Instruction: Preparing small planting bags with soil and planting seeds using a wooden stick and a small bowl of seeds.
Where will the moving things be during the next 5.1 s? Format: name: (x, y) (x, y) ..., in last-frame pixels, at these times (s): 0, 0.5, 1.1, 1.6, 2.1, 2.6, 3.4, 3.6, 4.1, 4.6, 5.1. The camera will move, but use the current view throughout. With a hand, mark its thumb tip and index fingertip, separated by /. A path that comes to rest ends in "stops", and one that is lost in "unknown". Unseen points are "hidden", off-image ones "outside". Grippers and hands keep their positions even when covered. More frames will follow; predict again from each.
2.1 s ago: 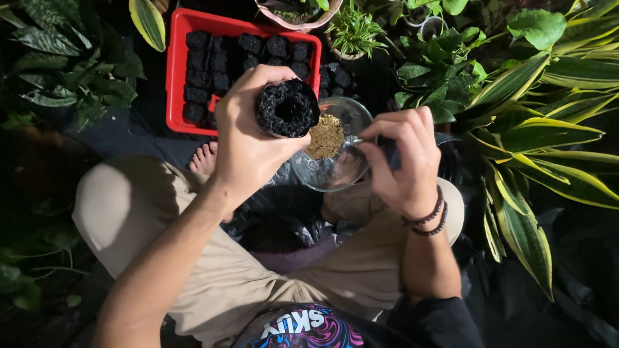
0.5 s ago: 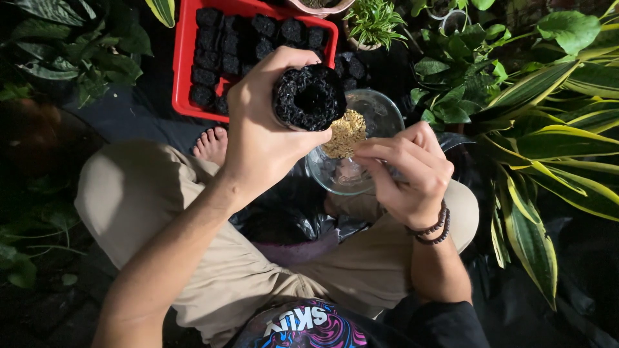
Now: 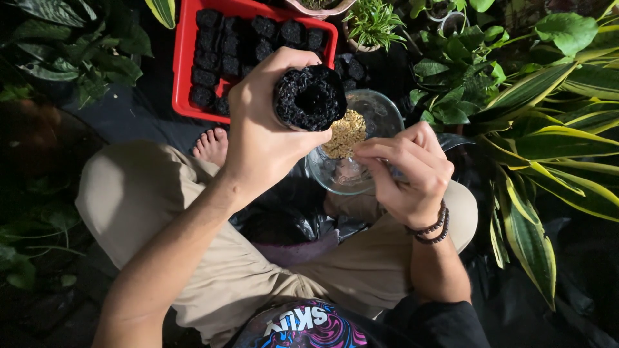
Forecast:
small black planting bag with soil: (309, 99) (315, 103) (358, 152) (351, 144) (332, 121) (319, 108) (283, 73) (285, 68) (290, 78) (297, 65) (303, 83)
small glass bowl of seeds: hidden hidden (394, 189) (389, 188) (383, 182) (359, 185) (282, 174) (278, 174) (285, 173) (291, 172) (289, 179)
wooden stick with red end: hidden hidden (317, 116) (317, 116) (317, 116) (317, 116) (317, 116) (317, 116) (317, 116) (317, 116) (320, 103)
left hand: (326, 122)/(318, 67) (331, 130)/(325, 75) (366, 173)/(368, 129) (355, 172)/(362, 120) (346, 143)/(342, 95) (338, 127)/(327, 83) (313, 96)/(291, 44) (320, 97)/(290, 35) (318, 100)/(294, 48) (319, 101)/(308, 36) (326, 111)/(312, 57)
right hand: (364, 156)/(358, 153) (387, 154)/(381, 151) (411, 167)/(414, 169) (474, 149)/(486, 146) (319, 200)/(380, 98) (320, 178)/(373, 90) (270, 193)/(272, 149) (281, 186)/(285, 147) (280, 187)/(287, 148) (274, 182)/(282, 170) (330, 91)/(329, 101)

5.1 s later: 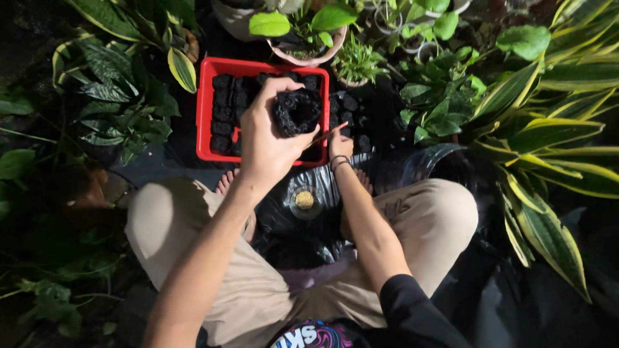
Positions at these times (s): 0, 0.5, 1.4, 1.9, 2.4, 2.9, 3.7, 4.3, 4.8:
small black planting bag with soil: (297, 112) (294, 111) (292, 113) (297, 112) (299, 122) (301, 122) (305, 123) (304, 122) (308, 125)
wooden stick with red end: (322, 136) (324, 143) (487, 13) (438, 98) (383, 150) (307, 156) (379, 125) (365, 131) (357, 145)
left hand: (319, 131)/(301, 92) (320, 134)/(301, 86) (317, 135)/(299, 84) (325, 135)/(304, 85) (324, 137)/(309, 96) (325, 140)/(308, 93) (335, 146)/(312, 91) (338, 145)/(310, 96) (331, 147)/(319, 94)
right hand: (334, 128)/(334, 137) (336, 131)/(336, 137) (519, 2)/outside (460, 97)/(449, 93) (439, 159)/(431, 151) (399, 169)/(397, 161) (429, 129)/(418, 128) (415, 136)/(407, 134) (416, 148)/(405, 144)

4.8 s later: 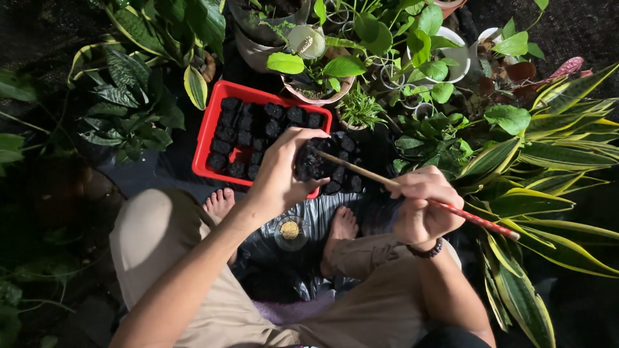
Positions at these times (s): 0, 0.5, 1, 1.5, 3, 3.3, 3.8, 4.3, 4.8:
right hand: (415, 198)/(403, 192) (418, 199)/(407, 194) (414, 197)/(404, 193) (418, 197)/(407, 193) (428, 192)/(418, 187) (425, 191)/(414, 188) (420, 194)/(408, 190) (418, 193)/(404, 188) (416, 195)/(401, 191)

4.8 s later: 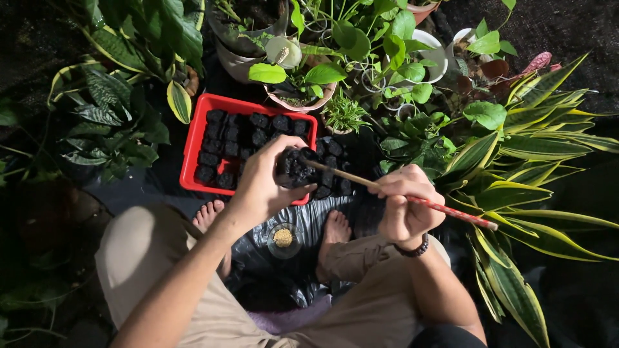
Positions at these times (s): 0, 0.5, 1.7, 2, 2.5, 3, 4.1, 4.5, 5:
wooden stick with red end: (399, 193) (399, 194) (398, 198) (403, 197) (404, 198) (394, 194) (405, 173) (416, 173) (394, 200)
right hand: (394, 194)/(382, 191) (394, 196)/(382, 190) (391, 202)/(380, 194) (394, 201)/(383, 193) (396, 201)/(385, 194) (391, 197)/(380, 192) (415, 173)/(399, 173) (426, 171)/(409, 172) (384, 203)/(375, 197)

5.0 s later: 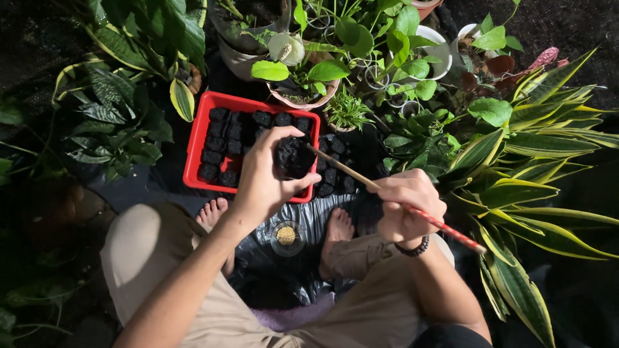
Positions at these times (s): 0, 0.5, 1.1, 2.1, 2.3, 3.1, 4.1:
small black planting bag with soil: (294, 158) (297, 159) (299, 164) (303, 168) (302, 168) (311, 177) (309, 175)
wooden stick with red end: (397, 198) (401, 203) (407, 185) (413, 168) (410, 158) (399, 154) (400, 154)
left hand: (322, 182)/(301, 135) (319, 179)/(303, 136) (328, 185)/(308, 138) (312, 186)/(314, 144) (321, 186)/(316, 142) (326, 208)/(325, 153) (331, 200)/(325, 149)
right hand: (386, 201)/(377, 196) (391, 206)/(378, 198) (408, 187)/(393, 184) (427, 164)/(413, 167) (433, 153)/(419, 156) (417, 147)/(403, 151) (418, 146)/(403, 150)

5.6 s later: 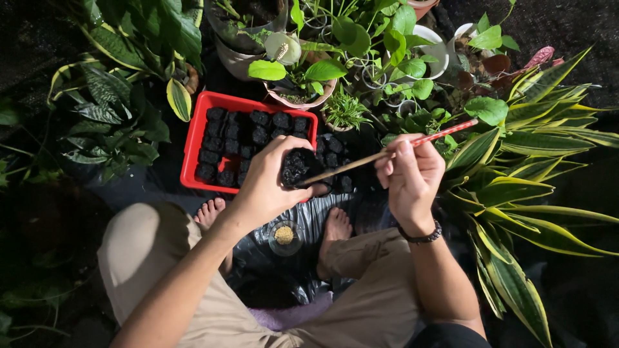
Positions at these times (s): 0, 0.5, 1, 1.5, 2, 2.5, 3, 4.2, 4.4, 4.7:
small black planting bag with soil: (302, 169) (303, 171) (306, 176) (305, 177) (301, 180) (298, 178) (267, 150) (288, 148) stops
wooden stick with red end: (388, 153) (398, 148) (392, 143) (404, 137) (399, 138) (407, 126) (327, 144) (301, 183) stops
left hand: (322, 193)/(311, 151) (308, 193)/(314, 149) (311, 195)/(319, 156) (307, 193)/(317, 158) (308, 199)/(315, 162) (312, 194)/(310, 160) (289, 159)/(272, 129) (306, 167)/(297, 130) (305, 168)/(296, 129) (299, 167)/(293, 128)
right hand: (407, 142)/(394, 147) (421, 136)/(406, 141) (413, 129)/(401, 135) (426, 122)/(411, 131) (420, 121)/(406, 131) (429, 111)/(414, 119) (322, 143)/(322, 151) (298, 175)/(308, 183) stops

